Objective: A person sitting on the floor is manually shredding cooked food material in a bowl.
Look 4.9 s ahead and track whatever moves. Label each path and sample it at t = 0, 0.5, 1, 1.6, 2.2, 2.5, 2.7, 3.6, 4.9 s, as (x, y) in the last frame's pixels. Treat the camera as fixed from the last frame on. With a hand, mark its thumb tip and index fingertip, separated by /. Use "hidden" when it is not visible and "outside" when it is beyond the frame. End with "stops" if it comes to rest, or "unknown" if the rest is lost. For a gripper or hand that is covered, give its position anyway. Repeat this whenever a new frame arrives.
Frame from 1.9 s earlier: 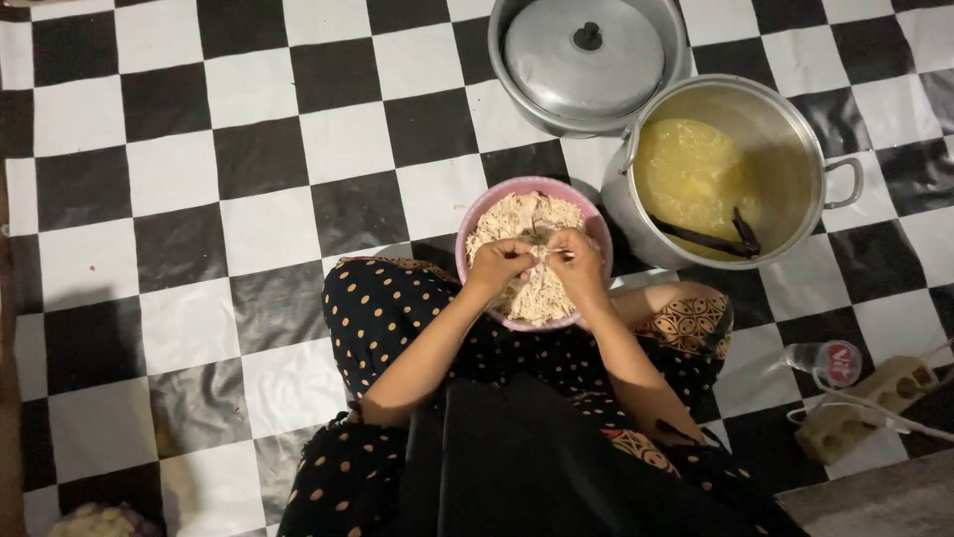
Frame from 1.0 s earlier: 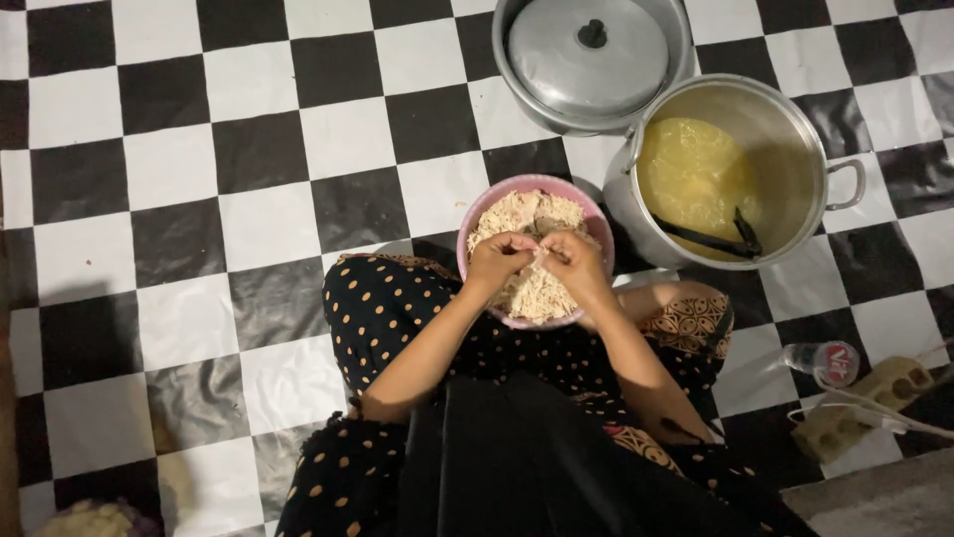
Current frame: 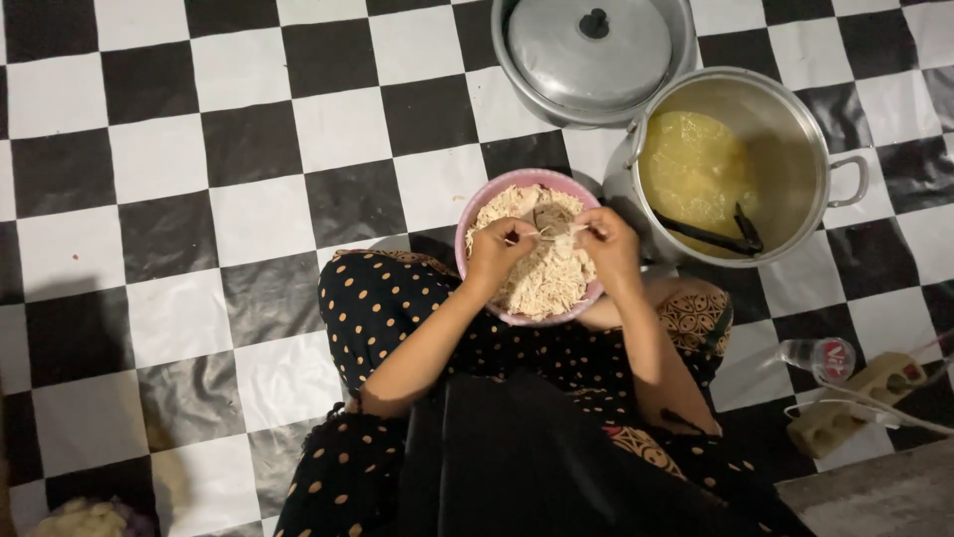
piece of cooked chicken: (555, 231) (550, 254) (551, 251) (550, 248) (542, 243) (541, 247) (547, 253) (544, 249) (548, 233)
left hand: (535, 243)/(532, 234) (529, 284)/(523, 275) (544, 253)/(541, 249) (535, 254)/(534, 240) (546, 261)/(538, 246) (534, 259)/(536, 239) (533, 263)/(534, 241) (534, 255)/(530, 240) (545, 266)/(537, 258)
right hand: (579, 236)/(576, 220) (558, 247)/(560, 230) (559, 252)/(554, 239) (565, 247)/(554, 238) (551, 252)/(548, 233) (553, 257)/(549, 240) (565, 256)/(565, 243) (559, 261)/(553, 243) (547, 244)/(549, 229)

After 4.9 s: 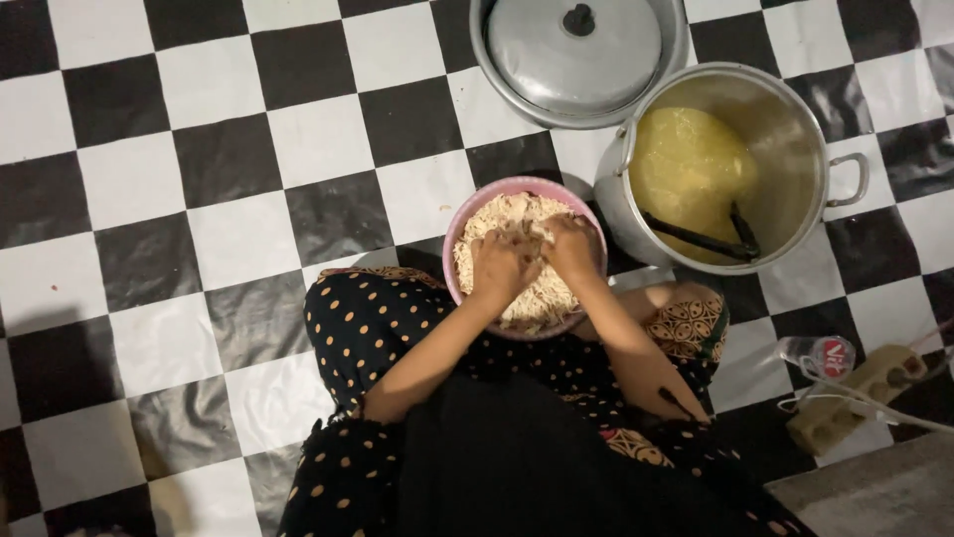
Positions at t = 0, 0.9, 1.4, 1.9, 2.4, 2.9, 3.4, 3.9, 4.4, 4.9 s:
left hand: (540, 267)/(531, 259) (518, 254)/(518, 231) (523, 248)/(525, 233) (530, 250)/(532, 234) (533, 249)/(532, 235) (532, 254)/(535, 236) (535, 257)/(536, 230) (533, 259)/(537, 234) (529, 247)/(533, 228) (530, 247)/(525, 219)
right hand: (541, 244)/(544, 228) (550, 247)/(550, 227) (549, 243)/(540, 232) (540, 247)/(540, 231) (541, 248)/(538, 233) (549, 251)/(541, 238) (557, 257)/(546, 244) (537, 253)/(538, 247) (560, 243)/(548, 235) (539, 253)/(538, 235)

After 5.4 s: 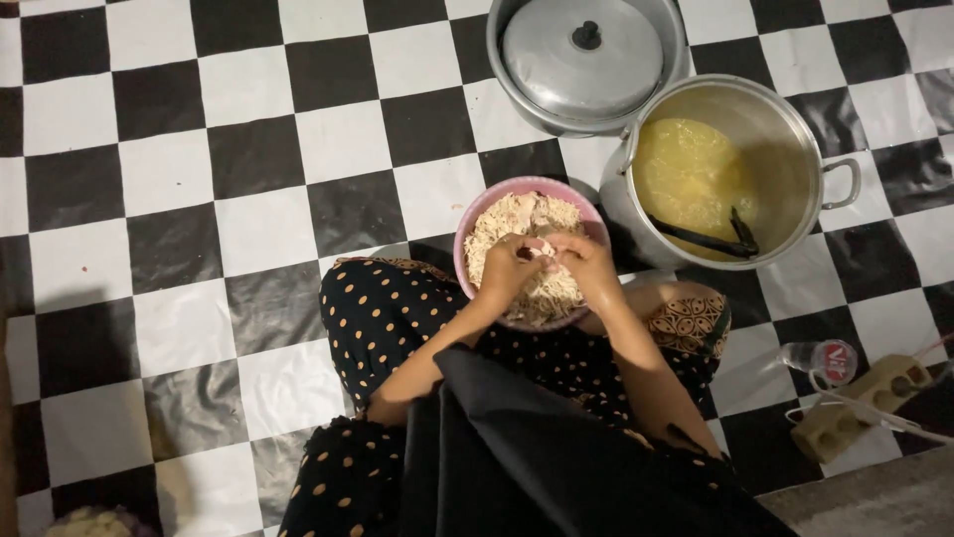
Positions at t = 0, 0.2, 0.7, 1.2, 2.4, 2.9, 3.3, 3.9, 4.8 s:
piece of cooked chicken: (546, 249) (548, 255) (538, 267) (545, 243) (547, 250) (546, 245) (514, 239) (540, 238) (542, 242)
left hand: (548, 265)/(542, 248) (542, 258)/(540, 254) (530, 270)/(532, 261) (556, 241)/(556, 231) (531, 276)/(526, 253) (542, 248)/(537, 247) (514, 228)/(509, 230) (527, 250)/(523, 234) (533, 250)/(534, 236)
right hand: (557, 256)/(550, 236) (560, 256)/(552, 245) (545, 269)/(545, 256) (588, 276)/(586, 266) (554, 257)/(560, 239) (549, 250)/(548, 235) (566, 251)/(565, 234) (570, 244)/(561, 235) (546, 256)/(550, 238)

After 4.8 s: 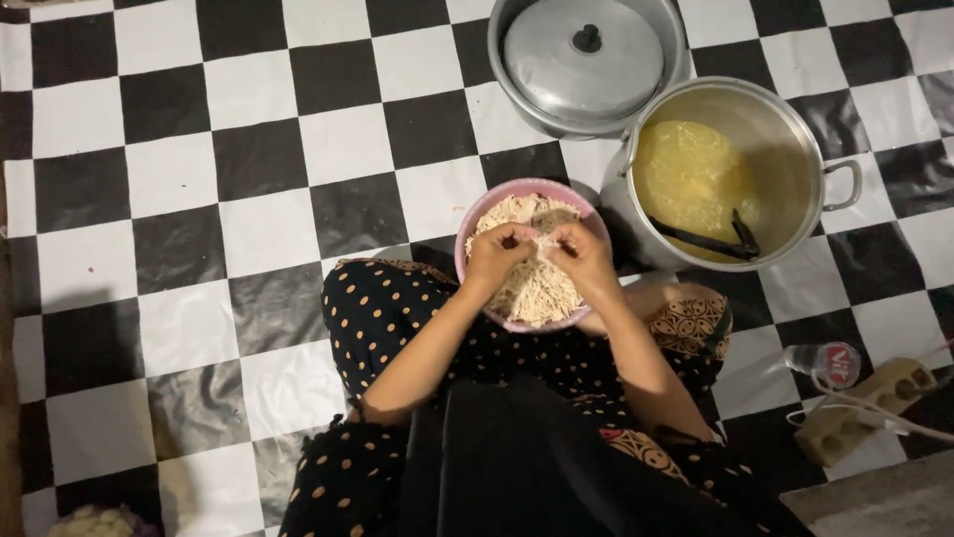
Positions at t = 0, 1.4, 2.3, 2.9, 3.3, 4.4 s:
right hand: (548, 257)/(552, 239) (562, 254)/(560, 233) (556, 256)/(561, 221) (548, 255)/(549, 238) (549, 255)/(553, 235) (562, 266)/(560, 250)

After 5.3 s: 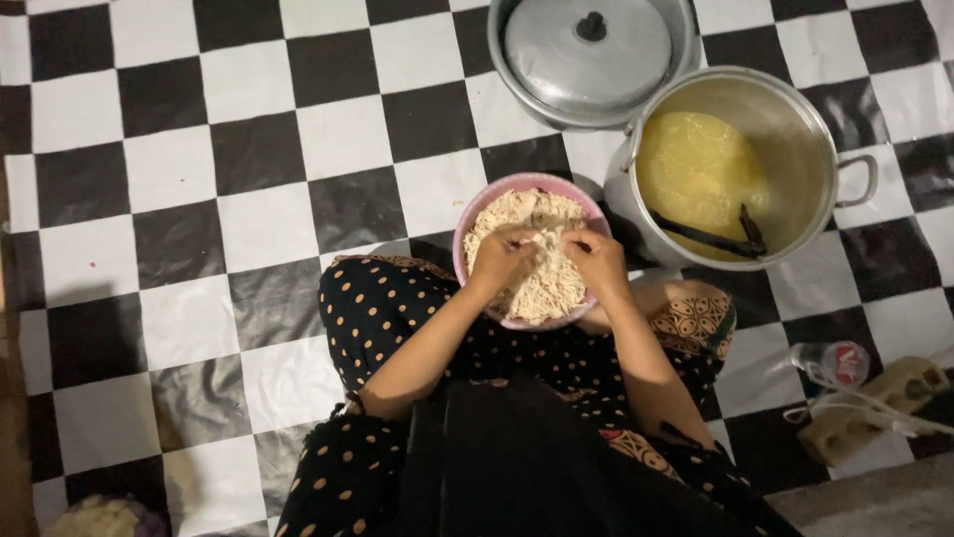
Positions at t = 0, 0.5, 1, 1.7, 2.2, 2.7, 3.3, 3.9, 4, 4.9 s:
left hand: (540, 251)/(538, 237) (534, 235)/(534, 230) (532, 252)/(535, 224) (545, 242)/(537, 196) (541, 249)/(535, 201) (538, 246)/(538, 218) (535, 243)/(523, 193) (554, 262)/(555, 250) (551, 258)/(548, 249) (526, 256)/(522, 248)
right hand: (564, 251)/(562, 241) (567, 246)/(567, 243) (562, 247)/(560, 234) (554, 242)/(551, 225) (572, 247)/(561, 237) (557, 244)/(550, 236) (554, 245)/(546, 230) (580, 243)/(582, 234) (574, 246)/(582, 241) (562, 250)/(550, 238)

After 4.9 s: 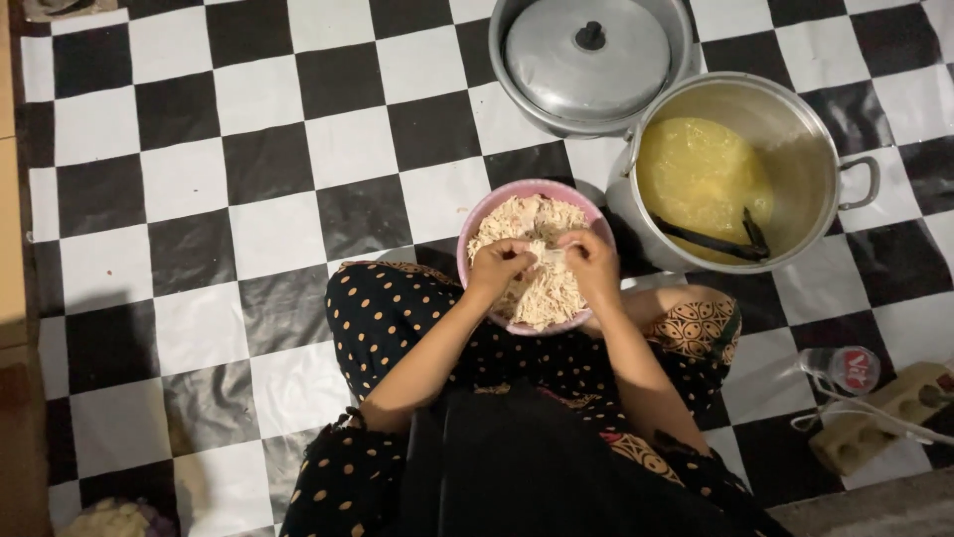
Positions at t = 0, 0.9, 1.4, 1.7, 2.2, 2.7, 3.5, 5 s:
piece of cooked chicken: (544, 252) (545, 251) (548, 249) (548, 248) (560, 247) (530, 247) (543, 256) (536, 227)
left hand: (532, 261)/(528, 252) (543, 266)/(540, 255) (531, 256)/(530, 237) (542, 264)/(543, 258) (547, 257)/(543, 247) (523, 257)/(525, 247) (537, 268)/(533, 257) (527, 237)/(519, 236)
right hand: (568, 254)/(557, 243) (548, 263)/(549, 244) (565, 253)/(565, 238) (555, 256)/(553, 237) (580, 247)/(572, 229) (595, 246)/(589, 230) (546, 271)/(545, 249) (534, 236)/(537, 227)

